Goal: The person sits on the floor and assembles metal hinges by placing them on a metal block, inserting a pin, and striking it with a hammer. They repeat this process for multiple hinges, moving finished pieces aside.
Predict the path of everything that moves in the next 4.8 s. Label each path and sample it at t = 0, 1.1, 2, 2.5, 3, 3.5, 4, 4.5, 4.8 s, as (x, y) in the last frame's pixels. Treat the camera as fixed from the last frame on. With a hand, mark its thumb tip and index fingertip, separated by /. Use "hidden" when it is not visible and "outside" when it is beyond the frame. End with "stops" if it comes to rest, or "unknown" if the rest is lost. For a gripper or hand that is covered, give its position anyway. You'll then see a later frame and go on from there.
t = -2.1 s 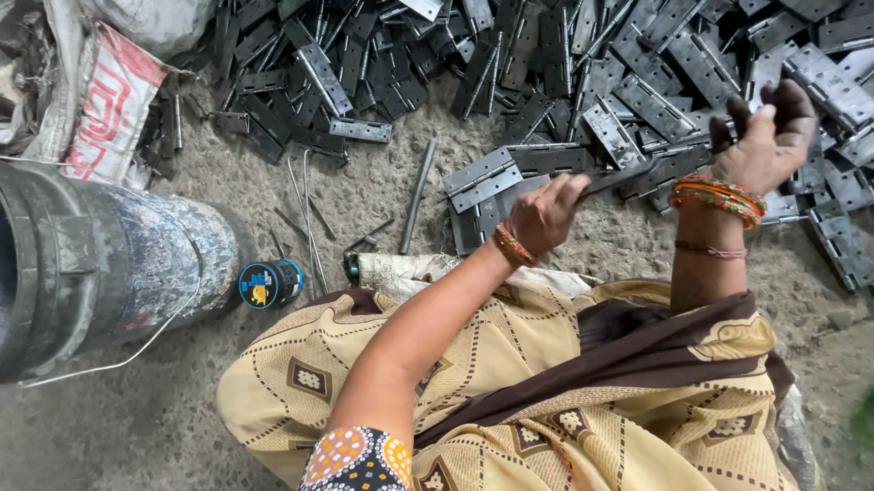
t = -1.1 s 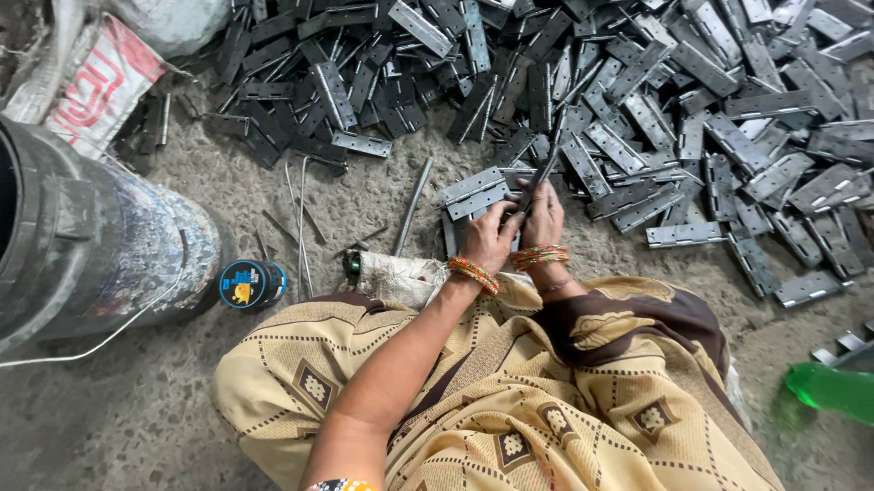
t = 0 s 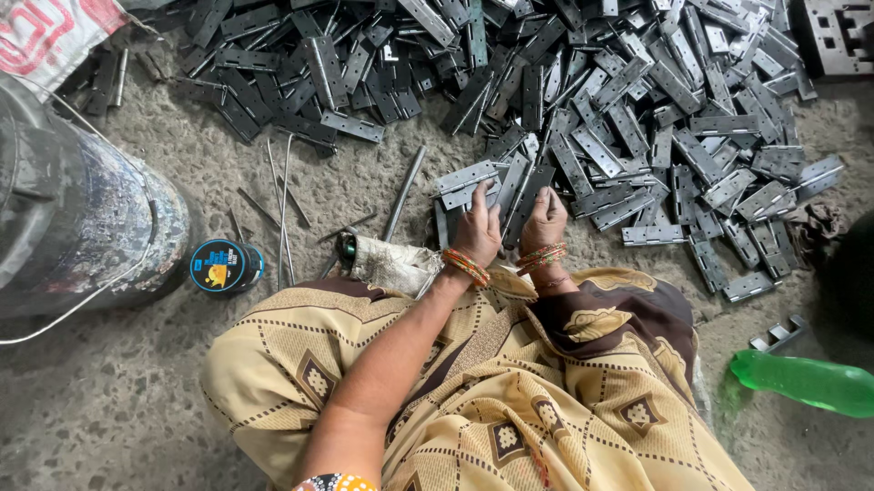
stack of metal hinges: (522, 200) (546, 209) (530, 210) (528, 214) (549, 203) (558, 205) (556, 204) (562, 215) (546, 223)
steel hinge: (466, 176) (466, 176) (482, 169) (468, 174) hidden hidden hidden hidden hidden
steel hinge: (445, 225) (445, 225) (445, 225) (445, 225) (445, 225) (471, 228) (496, 231) (509, 222) (486, 208)
left hand: (496, 205)/(488, 178) (525, 218)/(525, 214) (460, 181)/(456, 165) (444, 179)/(438, 171) (463, 188)/(447, 178) (483, 243)/(458, 189) (467, 249)/(480, 218) (482, 232)/(484, 219) (458, 219)/(456, 205)
right hand: (545, 190)/(532, 197) (633, 237)/(628, 231) (549, 199)/(543, 208) (546, 192)/(534, 195) (556, 194)/(555, 193) (567, 193)/(563, 194) (572, 197)/(568, 198) (569, 205)/(566, 205) (560, 205)/(557, 206)

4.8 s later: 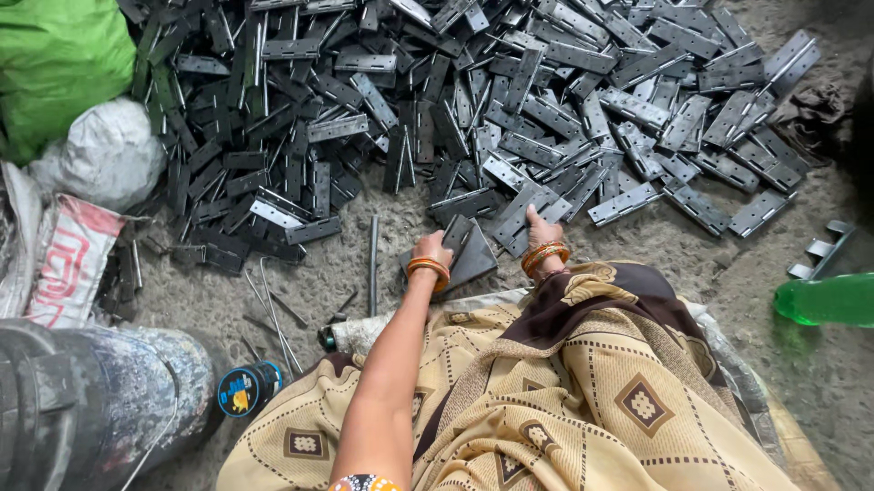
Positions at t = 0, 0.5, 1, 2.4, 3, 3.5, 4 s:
metal striking rod: (373, 265) (373, 265) (373, 265) (373, 265) (378, 253) (370, 245) (417, 209)
stack of metal hinges: (527, 218) (512, 215) (491, 225) (456, 236) (454, 235) (449, 240) (444, 235)
steel hinge: (456, 235) (444, 215) hidden hidden hidden hidden hidden
left hand: (448, 250)/(442, 238) (437, 226)/(434, 216) (485, 239)/(469, 217) (449, 250)/(438, 222) (375, 285)/(375, 287) (379, 260)/(374, 271) (412, 249)/(404, 243)
right hand: (530, 197)/(532, 198) (513, 203)/(515, 202) (499, 211)/(501, 210) (449, 256)/(444, 225) (443, 248)/(441, 230) stops

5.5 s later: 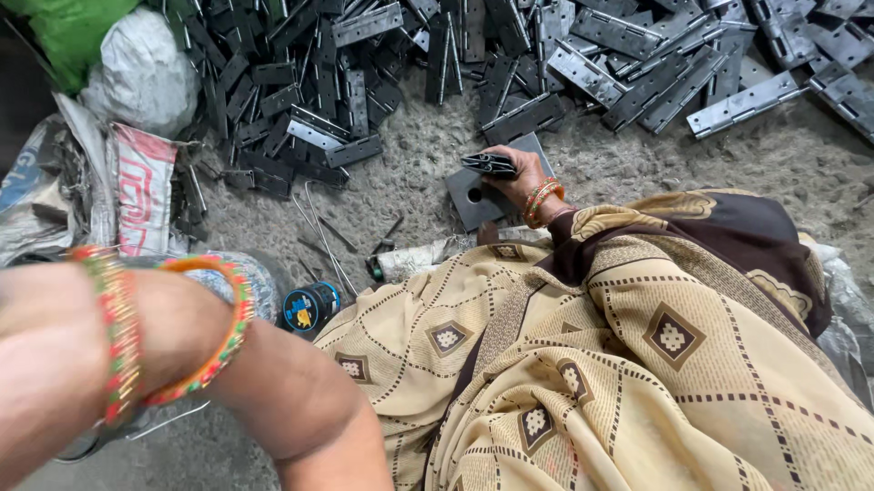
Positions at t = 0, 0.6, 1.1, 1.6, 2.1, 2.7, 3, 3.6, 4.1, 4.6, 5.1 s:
metal striking rod: hidden (397, 108) (476, 157) (97, 240) (474, 145) (458, 123) (432, 155) (490, 164) (319, 147) (430, 140) (414, 146)
stack of metal hinges: (489, 165) (495, 161) (489, 154) (491, 152) (493, 144) (489, 151) (492, 151) (496, 156) (482, 149) (497, 139) (512, 142)
left hand: (57, 274)/(65, 249) (410, 178)/(422, 190) (476, 201)/(464, 210) (218, 253)/(205, 212) (463, 199)/(461, 205) (449, 181)/(444, 186) (432, 187)/(431, 202) (482, 205)/(471, 208) (377, 201)/(382, 191) (432, 175)/(434, 188) (431, 186)/(433, 184)
right hand: (483, 178)/(479, 157) (488, 174)/(487, 154) (479, 175)/(479, 153) (483, 169)/(484, 147) (481, 166)/(481, 146) (479, 168)/(481, 148) (481, 162)/(483, 139) (486, 165)/(489, 147) (472, 165)/(474, 144) (487, 159)/(489, 132) (504, 138)/(515, 122)

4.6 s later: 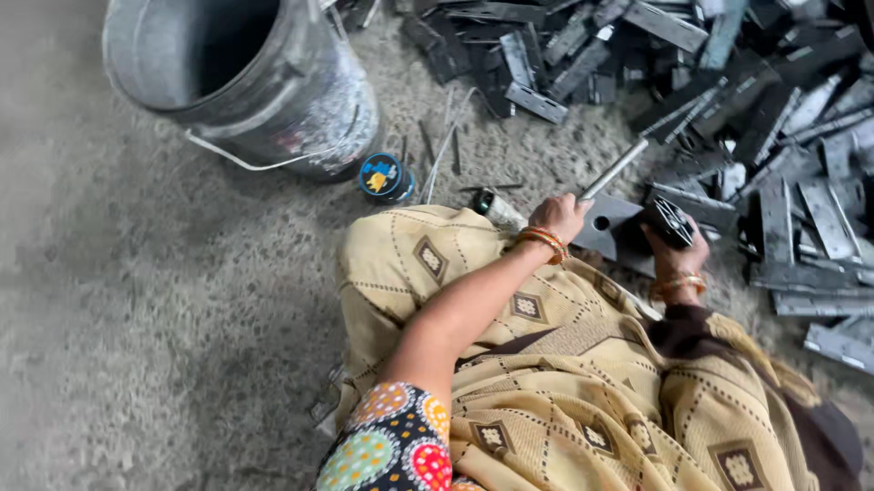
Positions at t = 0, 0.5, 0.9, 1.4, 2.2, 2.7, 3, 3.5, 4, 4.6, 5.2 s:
metal striking rod: (610, 173) (581, 164) (593, 158) stops
stack of metal hinges: (669, 222) (694, 237) (672, 246) (606, 241) (226, 65) hidden hidden hidden hidden hidden hidden
steel butt hinge: (518, 60) (518, 60) (518, 60) (518, 60) (518, 60) (518, 60) (518, 60) (518, 60) (518, 60) (521, 18) (615, 68)
left hand: (593, 199)/(575, 208) (568, 203)/(568, 203) (643, 230)/(613, 202) (606, 291)/(611, 265) (225, 46)/(266, 46) (799, 377)/(790, 359) outside outside (613, 103)/(605, 101) (554, 30)/(528, 34) (607, 79)/(606, 73)
right hand: (645, 228)/(667, 212) (694, 230)/(711, 227) (677, 231)/(672, 239) (594, 261)/(602, 241) (729, 360)/(758, 296) outside outside outside (715, 199)/(715, 189) (731, 180)/(726, 177) (719, 170)/(701, 174)

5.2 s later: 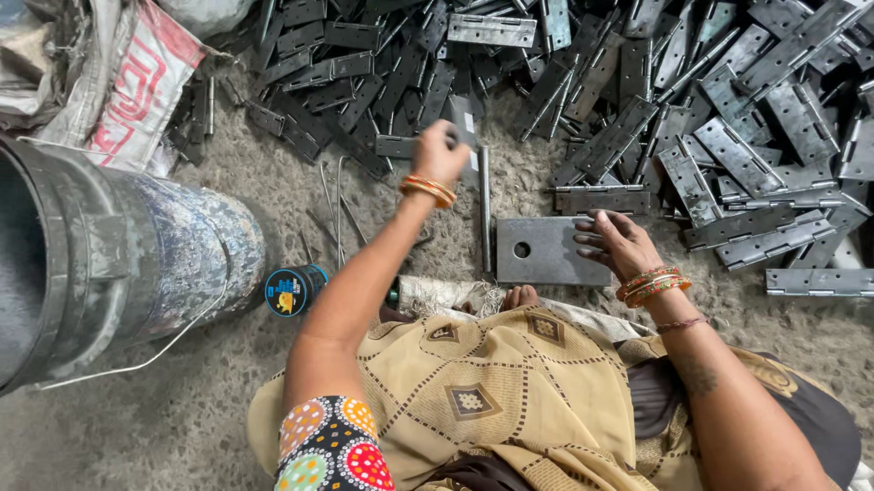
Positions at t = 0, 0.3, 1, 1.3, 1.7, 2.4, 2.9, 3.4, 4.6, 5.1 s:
steel butt hinge: (463, 134) (623, 222) (622, 219) (620, 218) (623, 222) (584, 239) (595, 238) (602, 237) (610, 214) (623, 219)
steel butt hinge: (396, 147) (396, 147) (412, 154) (425, 185) (410, 87) (553, 230) (563, 233) (558, 226) hidden hidden
steel butt hinge: (436, 93) (436, 93) (436, 93) (436, 93) (436, 93) (436, 93) (436, 93) (436, 93) (417, 140) (466, 173)
left hand: (461, 144)/(459, 136) (569, 209)/(568, 199) (393, 168)/(392, 148) (429, 188)/(425, 189) (429, 146)/(422, 132) (549, 255)/(534, 248) (543, 242)/(534, 241) (544, 235)/(541, 236) (416, 161)/(413, 161) (453, 186)/(458, 182)
right hand: (601, 215)/(589, 211) (607, 212)/(616, 208) (617, 208)/(617, 205) (608, 213)/(607, 201) (610, 220)/(612, 203) (561, 234)/(567, 234) (569, 239)/(573, 225) (595, 219)/(587, 225) (600, 208)/(593, 198) (613, 208)/(609, 192)

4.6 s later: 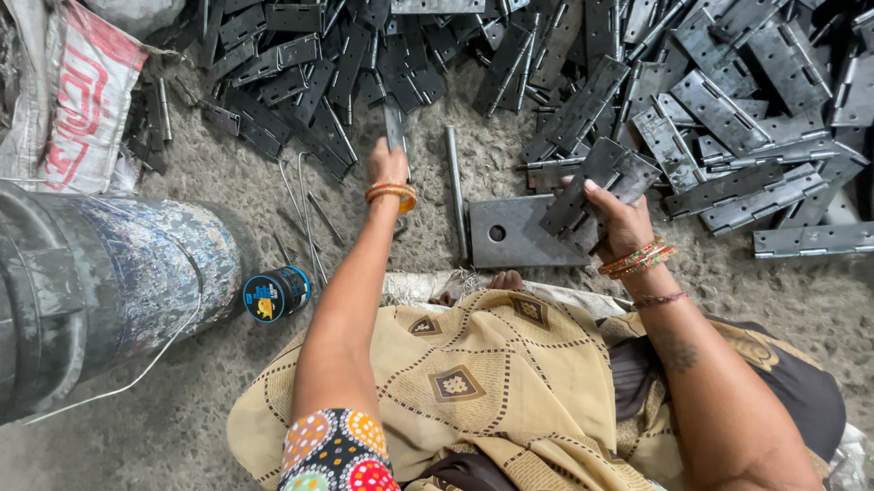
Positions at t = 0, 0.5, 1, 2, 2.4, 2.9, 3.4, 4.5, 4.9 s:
metal striking rod: (456, 192) (456, 192) (456, 192) (456, 192) (456, 192) (456, 192) (456, 192) outside (588, 220)
steel butt hinge: (601, 191) (615, 195) (611, 199) (583, 208) (582, 210) (579, 205) (587, 191) (561, 211) (566, 208)
steel butt hinge: (393, 125) (444, 170) (512, 225) (567, 216) (555, 216) (565, 192) hidden hidden hidden
left hand: (398, 145)/(396, 146) (432, 175)/(438, 170) (493, 233)/(483, 227) (543, 228)/(532, 214) (518, 210)/(518, 207) (533, 203)/(526, 200) (457, 216)/(450, 208) (229, 420)/(258, 310) (545, 262)/(540, 258)
right hand: (589, 185)/(582, 174) (603, 184)/(599, 166) (601, 191)/(597, 170) (555, 212)/(565, 196) (560, 216)/(568, 195) (604, 186)/(575, 179) (553, 209)/(561, 181) (556, 230)/(555, 200) (554, 221)/(559, 197)

